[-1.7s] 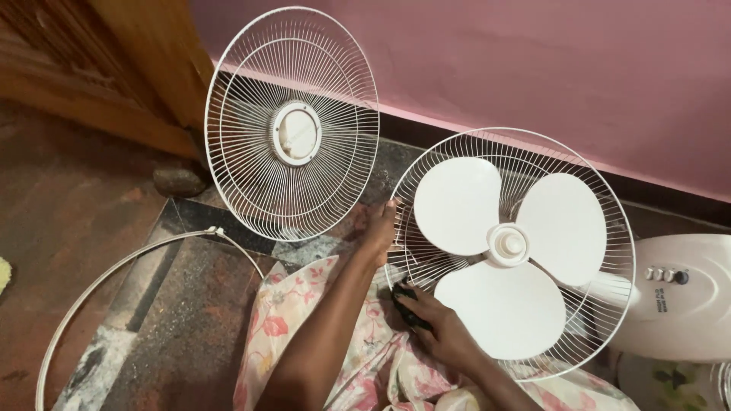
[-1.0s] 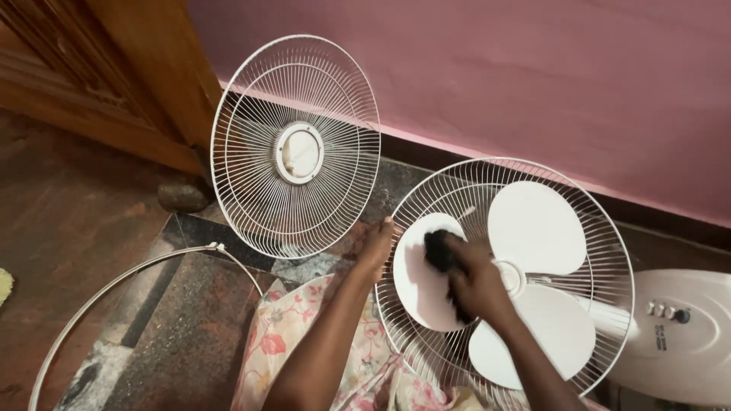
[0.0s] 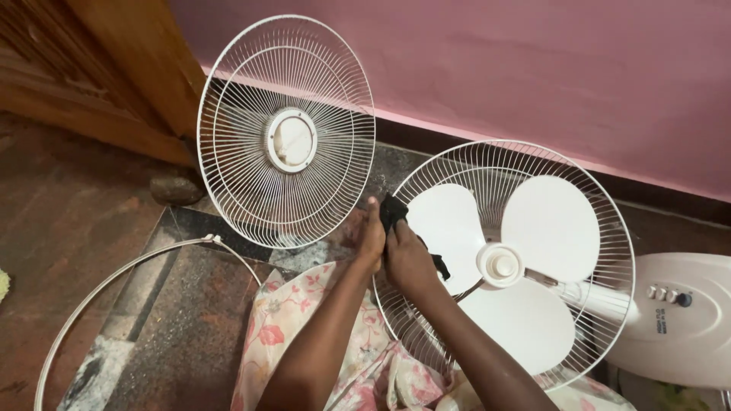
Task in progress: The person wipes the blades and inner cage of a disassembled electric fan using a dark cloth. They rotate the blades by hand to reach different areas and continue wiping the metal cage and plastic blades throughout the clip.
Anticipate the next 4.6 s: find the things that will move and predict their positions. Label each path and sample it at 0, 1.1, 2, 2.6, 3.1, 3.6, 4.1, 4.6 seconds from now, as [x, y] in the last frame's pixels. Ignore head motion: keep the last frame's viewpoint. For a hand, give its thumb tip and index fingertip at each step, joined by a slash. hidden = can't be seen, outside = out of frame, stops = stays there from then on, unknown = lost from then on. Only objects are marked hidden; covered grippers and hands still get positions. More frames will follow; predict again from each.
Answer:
dark cloth: [395, 215] [385, 228] [555, 180] [584, 210] [451, 197] [500, 228] [511, 217] [510, 166]
white table fan with blades and rear cage: [500, 265] [502, 265] [489, 291] [492, 288] [489, 284] stops
left hand: [373, 200]/[389, 209] [374, 203]/[389, 213] [425, 207]/[398, 183] [435, 235]/[411, 183] [426, 232]/[417, 209] [432, 232]/[418, 199] stops
right hand: [389, 256]/[391, 228] [382, 271]/[380, 246] [553, 228]/[546, 198] [595, 232]/[607, 207] [449, 239]/[440, 210] [517, 245]/[517, 237] [523, 234]/[522, 215] [518, 182]/[534, 155]

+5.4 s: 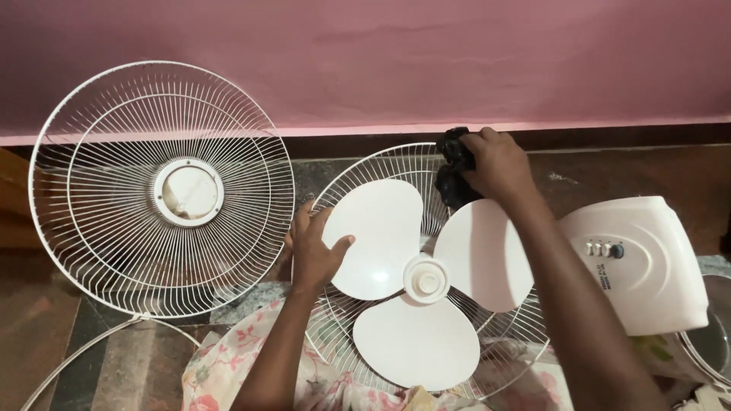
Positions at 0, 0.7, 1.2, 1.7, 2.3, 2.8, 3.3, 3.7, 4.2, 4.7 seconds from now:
dark cloth: [455, 166] [549, 222] [554, 254] [578, 255] [530, 244] [514, 221] [513, 238] [531, 261] [522, 247] [515, 244]
left hand: [353, 242]/[331, 213] [351, 243]/[330, 214] [381, 249]/[360, 215] [437, 244]/[420, 215] [405, 260]/[373, 229] [405, 258]/[387, 243] [402, 255]/[388, 247] stops
right hand: [469, 174]/[466, 140] [542, 233]/[555, 223] [549, 271]/[560, 260] [577, 258]/[592, 246] [529, 273]/[532, 245] [522, 264]/[515, 239] [535, 264]/[525, 257] [544, 283]/[537, 276] [528, 286]/[505, 267] [529, 281]/[509, 261]

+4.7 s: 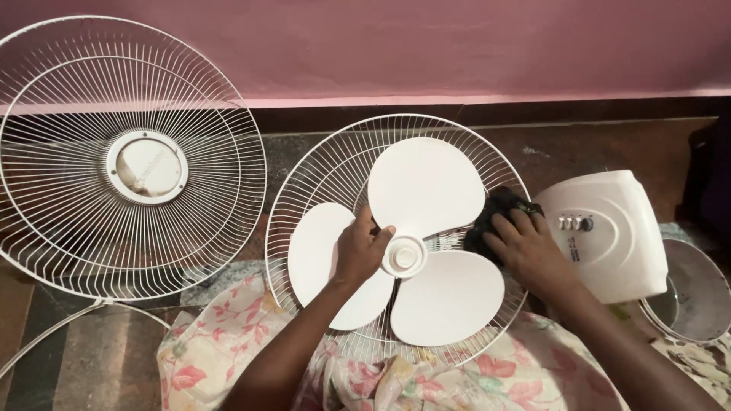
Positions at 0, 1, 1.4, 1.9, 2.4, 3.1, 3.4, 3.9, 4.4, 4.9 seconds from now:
dark cloth: [498, 217] [568, 238] [559, 235] [555, 232] [551, 234] [549, 234] [553, 234] [554, 234] [558, 233] [530, 233]
left hand: [393, 229]/[380, 219] [394, 230]/[375, 209] [509, 233]/[514, 222] [520, 218]/[525, 214] [516, 219]/[516, 219] [514, 219]/[512, 216] [514, 218]/[517, 213] [506, 216]/[515, 211] [444, 207]/[446, 190] [280, 201]/[271, 185]
right hand: [511, 252]/[492, 233] [579, 237]/[579, 225] [571, 228]/[556, 229] [570, 227]/[554, 224] [563, 229]/[546, 228] [563, 230]/[547, 228] [566, 228]/[551, 226] [567, 229]/[553, 224] [575, 228]/[561, 223] [526, 236]/[535, 230]

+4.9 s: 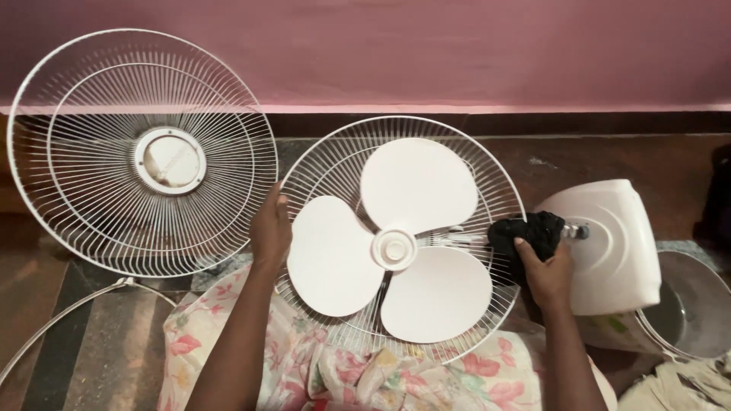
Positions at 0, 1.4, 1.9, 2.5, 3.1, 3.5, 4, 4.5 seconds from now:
dark cloth: [525, 237] [547, 190] [508, 199] [470, 162] [429, 167] [435, 163] [334, 233] [410, 225]
left hand: [284, 198]/[277, 183] [291, 190]/[288, 183] [287, 195]/[289, 190] [285, 197]/[285, 187] [369, 230]/[373, 200] [347, 215]/[379, 207] [286, 187]/[316, 190] [310, 206]/[312, 193]
right hand: [520, 240]/[531, 235] [542, 195]/[560, 192] [513, 212]/[524, 197] [483, 162]/[498, 144] [424, 188]/[438, 158] [434, 186]/[437, 152] [349, 255]/[341, 223] [420, 258]/[421, 235]

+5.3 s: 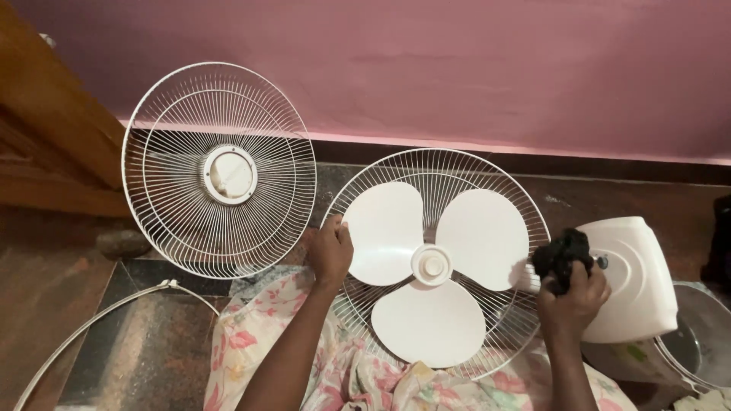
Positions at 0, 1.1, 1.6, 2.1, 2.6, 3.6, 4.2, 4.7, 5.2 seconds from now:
dark cloth: [561, 258] [547, 253] [544, 251] [545, 248] [544, 246] [538, 247] [544, 264] [467, 209] [476, 231]
white table fan with blades and rear cage: [432, 265] [440, 257] [439, 256] [442, 249] [440, 244] [433, 241] [432, 269] stops
left hand: [344, 229]/[340, 221] [334, 240]/[327, 203] [334, 233]/[327, 202] [334, 225]/[333, 193] [336, 221]/[333, 187] [335, 219]/[332, 183] [425, 254]/[418, 222] [436, 274]/[432, 231] [436, 275]/[427, 227]
right hand: [549, 277]/[569, 259] [545, 270]/[561, 242] [545, 271]/[558, 240] [541, 264]/[554, 236] [541, 263]/[557, 236] [536, 263]/[553, 239] [541, 279]/[559, 254] [451, 244]/[457, 216] [489, 260]/[485, 231]

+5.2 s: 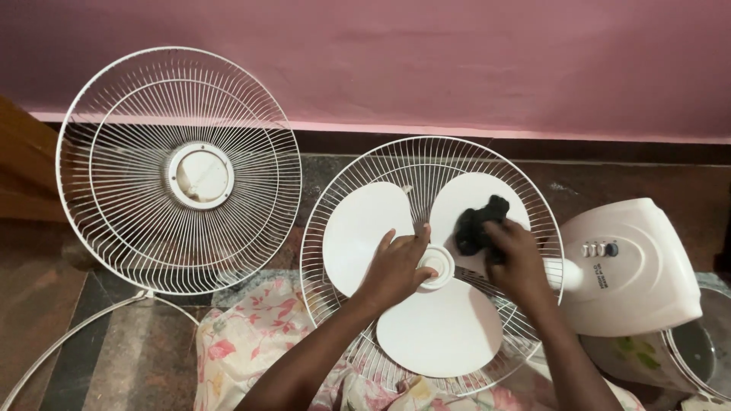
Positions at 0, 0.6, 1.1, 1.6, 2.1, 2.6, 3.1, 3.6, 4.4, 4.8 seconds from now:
dark cloth: [480, 226] [551, 225] [493, 189] [480, 184] [420, 196] [403, 181] [448, 265] [396, 224] [456, 178] [373, 210]
left hand: [437, 276]/[426, 223] [412, 255]/[405, 228] [396, 229]/[417, 228] [379, 218]/[418, 229] [351, 209]/[352, 201] [313, 203]/[364, 201] [342, 218]/[325, 205] [363, 218]/[380, 199] [331, 208]/[377, 205] [344, 208]/[374, 205]
right hand: [494, 257]/[489, 226] [548, 248]/[564, 223] [494, 214]/[498, 180] [474, 201]/[488, 171] [429, 224]/[420, 195] [399, 207]/[395, 175] [468, 297]/[460, 258] [411, 254]/[396, 233] [462, 187]/[464, 161] [382, 246]/[374, 209]

